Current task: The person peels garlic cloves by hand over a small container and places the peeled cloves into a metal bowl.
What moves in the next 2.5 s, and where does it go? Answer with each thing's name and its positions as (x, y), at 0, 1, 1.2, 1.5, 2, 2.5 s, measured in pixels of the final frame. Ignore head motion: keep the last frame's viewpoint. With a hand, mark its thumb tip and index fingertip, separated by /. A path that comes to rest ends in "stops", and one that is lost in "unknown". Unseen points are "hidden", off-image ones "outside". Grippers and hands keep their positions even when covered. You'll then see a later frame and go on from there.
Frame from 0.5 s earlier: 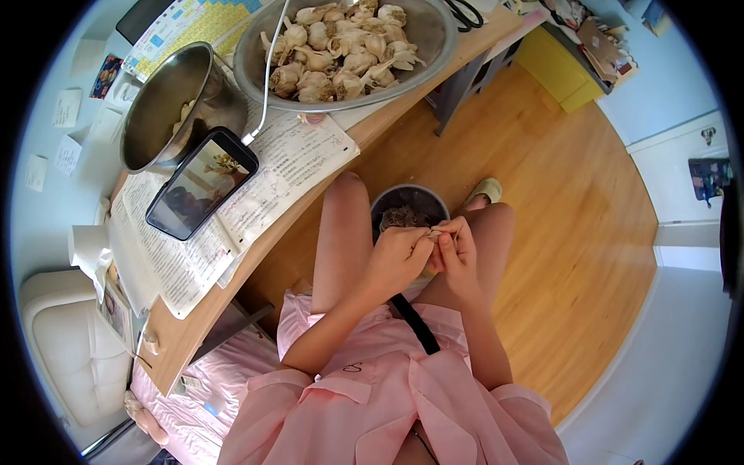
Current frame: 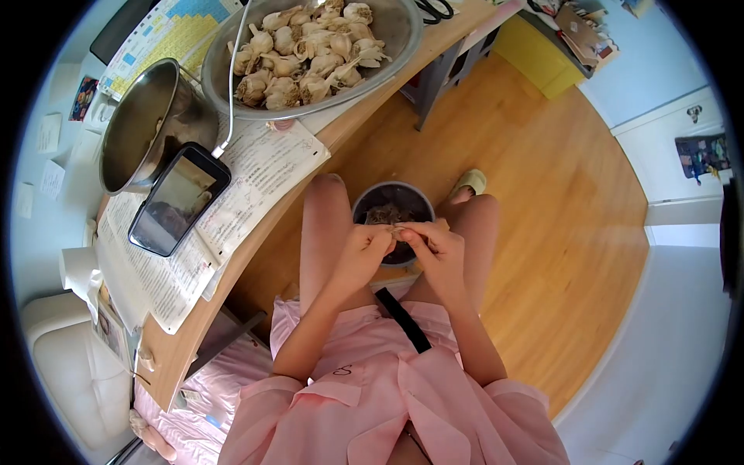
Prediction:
garlic clove: (399, 232) (410, 235) (446, 223) (428, 239) (418, 242) (418, 247)
left hand: (386, 234)/(393, 250) (398, 241)/(403, 251) (386, 235)/(395, 247) (386, 223)/(376, 229) (408, 230)/(415, 221) (411, 250)/(413, 244)
right hand: (405, 235)/(404, 224) (410, 237)/(398, 238) (441, 227)/(420, 228) (428, 242)/(417, 245) (418, 249)/(412, 259) (421, 247)/(415, 247)

